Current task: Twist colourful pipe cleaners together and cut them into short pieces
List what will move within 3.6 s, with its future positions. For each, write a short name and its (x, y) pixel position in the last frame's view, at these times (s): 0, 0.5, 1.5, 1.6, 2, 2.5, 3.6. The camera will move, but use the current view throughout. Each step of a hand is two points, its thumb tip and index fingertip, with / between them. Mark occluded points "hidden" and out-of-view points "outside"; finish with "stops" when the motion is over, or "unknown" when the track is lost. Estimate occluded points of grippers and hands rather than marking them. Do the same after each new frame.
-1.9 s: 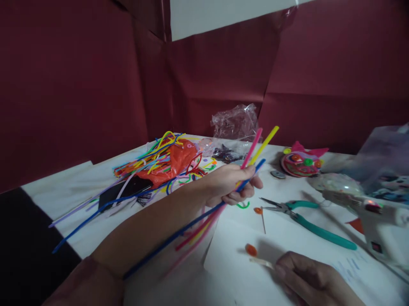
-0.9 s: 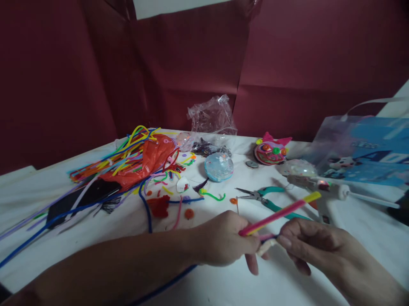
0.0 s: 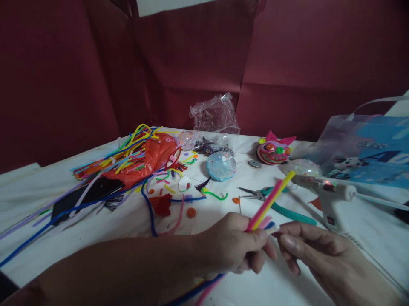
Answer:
bunch of pink, yellow and blue pipe cleaners: (233, 255) (238, 261) (237, 261) (241, 264) (254, 261) (262, 264) (263, 273)
short white pipe cleaner piece: (273, 232) hidden hidden (286, 249) (321, 223) (326, 227) (318, 235)
left hand: (265, 231)/(274, 258) (269, 248)/(284, 282) (280, 247)/(271, 271) (273, 237)/(281, 273) (272, 250)/(279, 292) (269, 263)/outside (279, 234)/(289, 259)
right hand: (279, 237)/(276, 250) (272, 242)/(274, 271) (291, 238)/(288, 252) (297, 237)/(292, 247) (330, 214)/(323, 216) (327, 211)/(324, 222) (317, 210)/(320, 229)

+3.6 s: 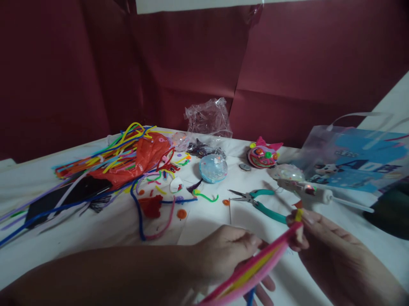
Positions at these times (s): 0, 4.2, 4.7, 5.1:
light blue plastic ball: (213, 168) (213, 168) (199, 153) (192, 148)
left hand: (265, 235)/(273, 259) (197, 173)/(192, 162) (198, 166)/(205, 148) (202, 160)/(203, 143)

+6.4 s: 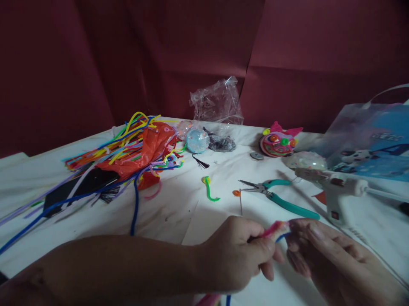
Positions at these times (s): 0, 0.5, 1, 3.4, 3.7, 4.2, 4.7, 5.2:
bunch of pink, yellow and blue pipe cleaners: (236, 270) (239, 274) (250, 280) (243, 278) (240, 278) (241, 277) (245, 279) (242, 277)
short white pipe cleaner piece: hidden (284, 243) (288, 269) (286, 255) (284, 256) (286, 249) (294, 252) (291, 244)
left hand: (272, 241)/(280, 262) (280, 238)/(289, 270) (284, 242)/(295, 275) (277, 226)/(276, 257) (289, 240)/(277, 262) (283, 245)/(286, 262) (285, 254)/(288, 269) (284, 248)/(282, 259)
right hand: (302, 225)/(291, 241) (291, 241)/(279, 228) (294, 247)/(280, 238) (294, 248)/(293, 258) (294, 241)/(292, 251) (294, 244)/(291, 249) (308, 236)/(302, 252) (313, 231)/(306, 235)

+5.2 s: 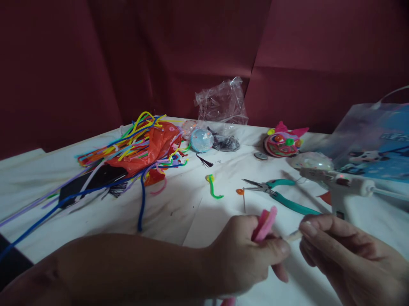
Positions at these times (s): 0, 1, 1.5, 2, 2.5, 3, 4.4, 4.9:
bunch of pink, yellow and blue pipe cleaners: (245, 266) (243, 265) (243, 267) (242, 264) (241, 262) (237, 257) (226, 244) (212, 236)
short white pipe cleaner piece: (293, 237) (294, 229) (297, 234) (288, 232) (310, 221) hidden hidden hidden
left hand: (286, 241)/(284, 251) (276, 237)/(276, 255) (278, 241)/(279, 259) (273, 241)/(275, 260) (271, 237)/(273, 249) (269, 230)/(269, 235) (254, 207)/(250, 208) (238, 190)/(235, 194)
right hand: (314, 224)/(308, 230) (290, 229)/(292, 253) (283, 234)/(285, 259) (287, 230)/(282, 247) (317, 210)/(310, 218) (335, 246)/(351, 258) (284, 203)/(285, 201) unknown

